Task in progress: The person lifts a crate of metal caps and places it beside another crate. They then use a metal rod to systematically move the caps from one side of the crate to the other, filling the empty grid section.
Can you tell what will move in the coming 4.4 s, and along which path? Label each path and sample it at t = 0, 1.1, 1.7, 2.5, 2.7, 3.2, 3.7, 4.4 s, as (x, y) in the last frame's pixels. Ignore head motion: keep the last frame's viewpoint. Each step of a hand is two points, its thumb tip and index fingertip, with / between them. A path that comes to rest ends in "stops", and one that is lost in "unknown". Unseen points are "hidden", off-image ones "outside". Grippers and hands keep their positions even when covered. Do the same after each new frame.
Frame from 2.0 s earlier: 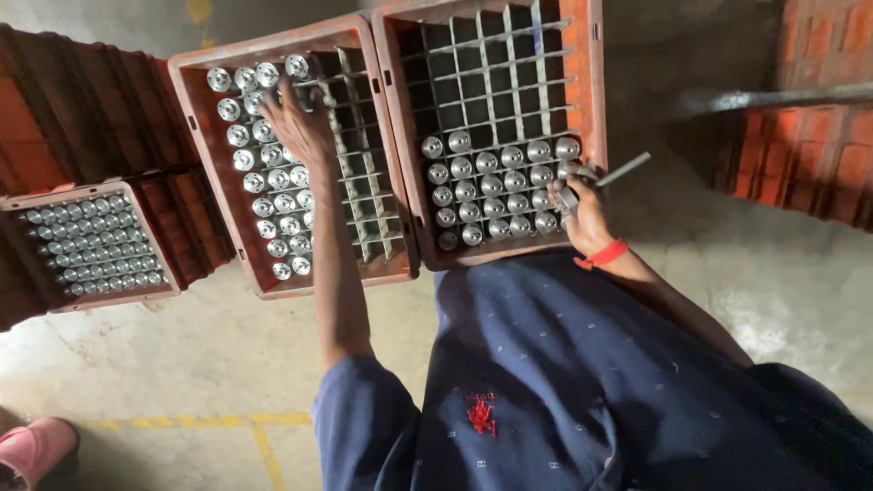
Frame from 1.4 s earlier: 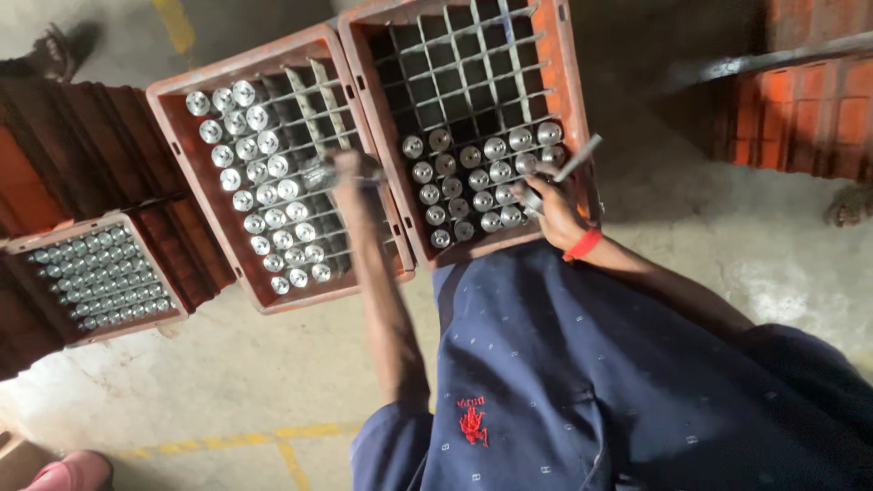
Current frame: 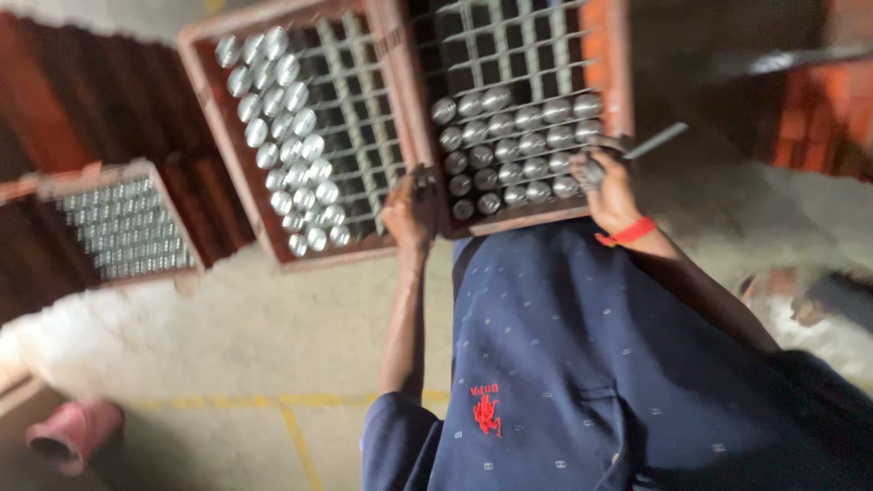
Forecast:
metal gauge tool with long rod: (614, 161) (576, 173) (645, 171) (648, 158) (587, 176) (538, 172) (523, 160) (596, 147)
silver metal cap: (333, 215) (494, 212) (597, 209) (524, 92) stops
silver metal cap: (340, 235) (340, 235) (340, 235) (340, 235) (340, 235) (316, 248) (480, 204) (553, 185)
left hand: (421, 188)/(417, 163) (510, 211)/(498, 193) (614, 219)/(593, 196) (449, 167)/(447, 150) (362, 216)/(338, 204) (322, 256)/(301, 249) (492, 215)/(480, 199) (563, 203)/(561, 180)
right hand: (592, 144)/(585, 143) (563, 155)/(549, 148) (633, 159)/(596, 150) (664, 138)/(633, 144) (569, 159)/(547, 175) (509, 192)/(514, 173) (503, 191)/(498, 154) (577, 189)/(564, 148)

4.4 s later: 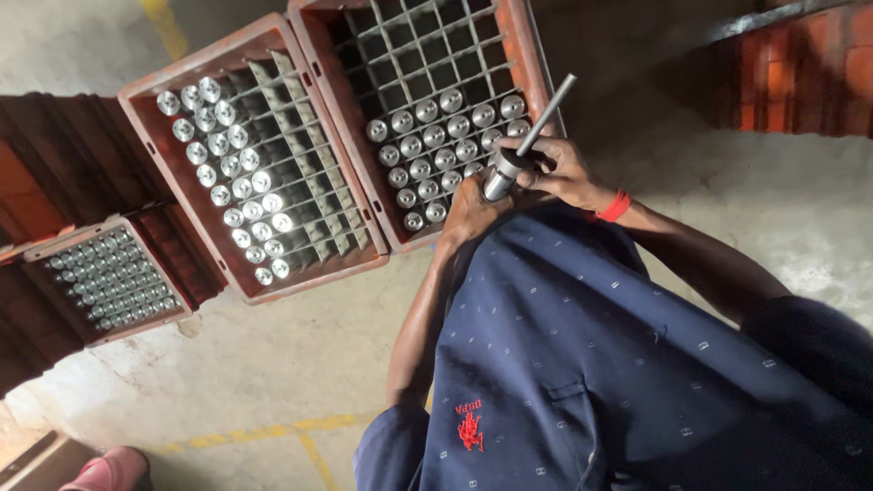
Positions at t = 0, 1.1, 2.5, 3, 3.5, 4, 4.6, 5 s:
metal gauge tool with long rod: (527, 142) (577, 120) (523, 147) (590, 123) (537, 155) (485, 170) (483, 187) (515, 151)
silver metal cap: (498, 183) (473, 91) stops
silver metal cap: (273, 248) (273, 248) (482, 195) (500, 80) stops
silver metal cap: (281, 267) (281, 267) (281, 267) (281, 267) (281, 266) (241, 290) (460, 218) (484, 193)
left hand: (510, 200)/(506, 177) (345, 222)/(313, 202) (504, 203)/(487, 182) (486, 127)/(486, 103) (292, 257)/(249, 250) (257, 290)/(234, 282) (479, 227)/(468, 208) (503, 210)/(491, 186)
right hand: (514, 185)/(498, 147) (550, 146)/(550, 133) (511, 171)/(502, 144) (570, 144)/(571, 137) (520, 177)/(516, 160) (468, 195)/(465, 173) (471, 218)/(462, 183) (511, 178)/(499, 154)

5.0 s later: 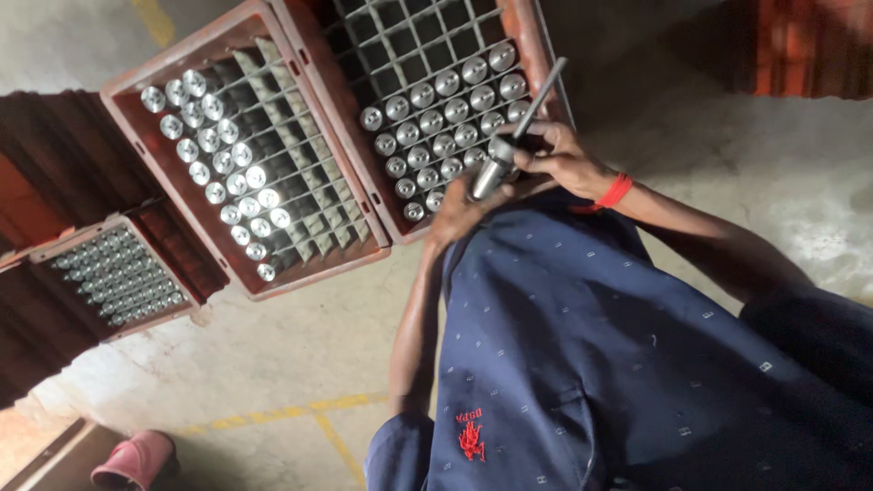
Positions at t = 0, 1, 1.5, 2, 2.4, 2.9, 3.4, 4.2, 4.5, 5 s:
metal gauge tool with long rod: (520, 131) (528, 128) (477, 146) (480, 169) (543, 100) (579, 101) (562, 116) (447, 149) (481, 171) (609, 59)
silver metal cap: (488, 177) (352, 104) stops
silver metal cap: (256, 251) (257, 246) (248, 269) (462, 203) (464, 169) (346, 76) (368, 59) stops
silver metal cap: (266, 271) (266, 271) (266, 271) (266, 271) (266, 271) (266, 271) (267, 265) (412, 207) (467, 202) (379, 100)
left hand: (508, 193)/(496, 168) (274, 245)/(236, 240) (258, 263)/(246, 253) (475, 213)/(465, 193) (482, 181)/(455, 157) (353, 84)/(346, 64) (274, 254)/(238, 258) (424, 211)/(404, 191) (483, 209)/(468, 183) (402, 99)/(364, 55)
right hand: (517, 160)/(503, 134) (518, 155)/(511, 139) (462, 179)/(453, 156) (472, 204)/(460, 168) (528, 141)/(522, 115) (562, 129)/(562, 124) (547, 143)/(541, 128) (439, 191)/(430, 164) (473, 207)/(461, 170) (583, 86)/(587, 82)

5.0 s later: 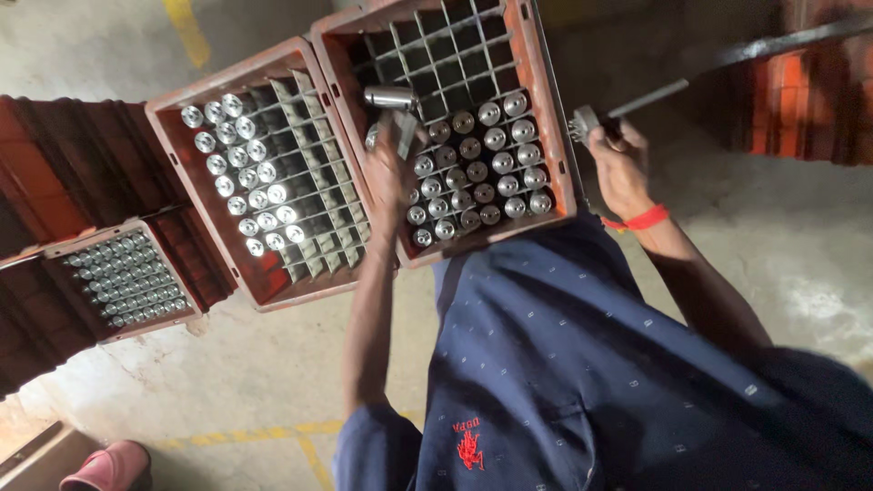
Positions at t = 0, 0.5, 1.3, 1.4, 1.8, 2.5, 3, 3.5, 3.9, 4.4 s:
metal gauge tool with long rod: (614, 113) (599, 153) (585, 152) (587, 151) (595, 147) (530, 153) (482, 183) (488, 200) (521, 162) (592, 119)
silver metal cap: (390, 97) (390, 97) (389, 86) (375, 90) (370, 98) stops
silver metal cap: (401, 134) (368, 78) (359, 74) stops
silver metal cap: (255, 247) (255, 247) (255, 247) (255, 247) (255, 247) (257, 243) (310, 236) (471, 227) (495, 197) (345, 53)
left hand: (422, 135)/(392, 94) (370, 64)/(366, 41) (411, 74)/(422, 58) (397, 65)/(397, 48) (391, 132)/(388, 95) (277, 233)/(247, 223) (333, 220)/(333, 219) (487, 236)/(482, 219) (508, 218)/(503, 192) (351, 69)/(336, 23)
right hand: (589, 135)/(593, 132) (580, 171)/(587, 175) (568, 174)/(564, 163) (569, 174)/(565, 162) (571, 169)/(568, 152) (511, 176)/(506, 158) (467, 210)/(461, 188) (482, 229)/(471, 197) (513, 194)/(503, 168) (571, 137)/(573, 130)

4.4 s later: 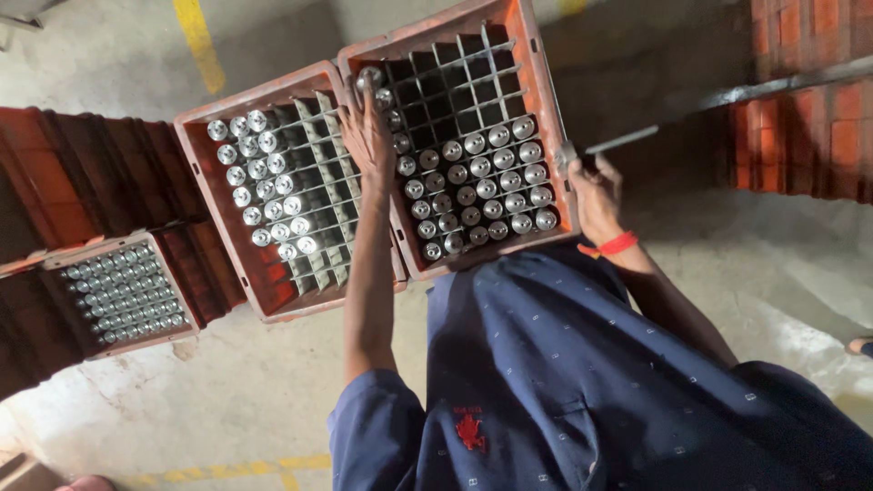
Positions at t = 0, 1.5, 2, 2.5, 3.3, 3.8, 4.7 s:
metal gauge tool with long rod: (593, 147) (483, 209) (530, 190) (588, 156) (500, 191) (464, 208) (585, 145)
silver metal cap: (286, 251) (465, 240) (503, 224) (417, 137) stops
silver metal cap: (307, 245) (307, 245) (307, 245) (307, 245) (268, 264) (403, 249) (441, 133)
left hand: (374, 94)/(364, 52) (482, 249)/(470, 234) (515, 237)/(506, 219) (414, 155)/(411, 124) (295, 246)/(262, 236) (420, 247)/(405, 231) (441, 145)/(440, 106)
right hand: (574, 163)/(575, 157) (475, 240)/(468, 210) (521, 217)/(512, 194) (571, 183)/(573, 177) (491, 216)/(489, 209) (457, 236)/(449, 213) (569, 172)/(569, 161)

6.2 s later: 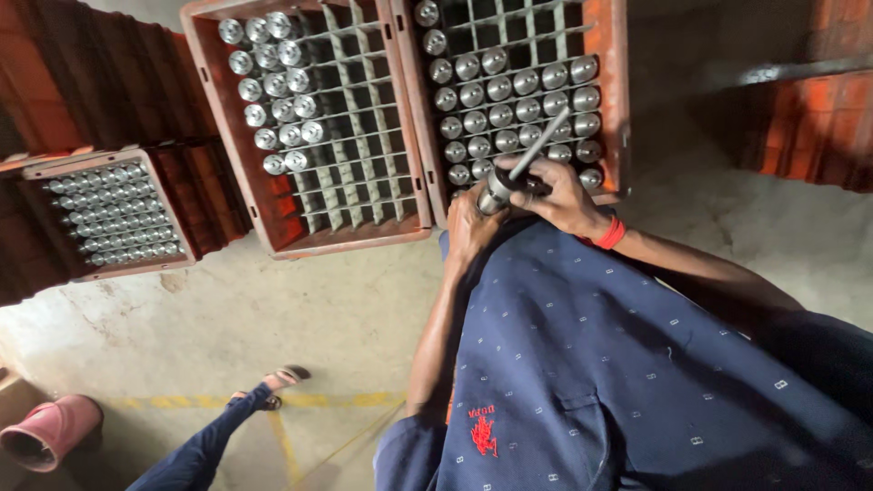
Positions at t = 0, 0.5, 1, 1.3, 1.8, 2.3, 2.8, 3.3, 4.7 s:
metal gauge tool with long rod: (520, 165) (644, 94) (626, 138) (596, 140) (531, 154) (537, 171) (664, 88) (628, 136) (563, 151)
silver metal cap: (492, 199) (504, 110) (520, 51) stops
silver metal cap: (296, 161) (296, 161) (296, 161) (294, 159) (316, 188) (506, 201) (519, 79) (549, 45) (549, 45)
silver metal cap: (274, 164) (274, 164) (274, 164) (274, 164) (274, 164) (274, 164) (274, 164) (274, 164) (528, 187)
left hand: (507, 210)/(497, 183) (523, 118)/(497, 82) (453, 128)/(448, 102) (312, 155)/(272, 137) (344, 174)/(329, 169) (519, 211)/(510, 185) (532, 89)/(510, 44) (381, 130)/(358, 117) (547, 196)/(527, 176)
right hand: (509, 199)/(501, 163) (611, 121)/(612, 98) (600, 157)/(596, 150) (573, 161)/(569, 151) (515, 181)/(510, 156) (527, 202)/(517, 167) (634, 110)/(635, 95) (602, 151)/(602, 150) (551, 182)/(542, 154)

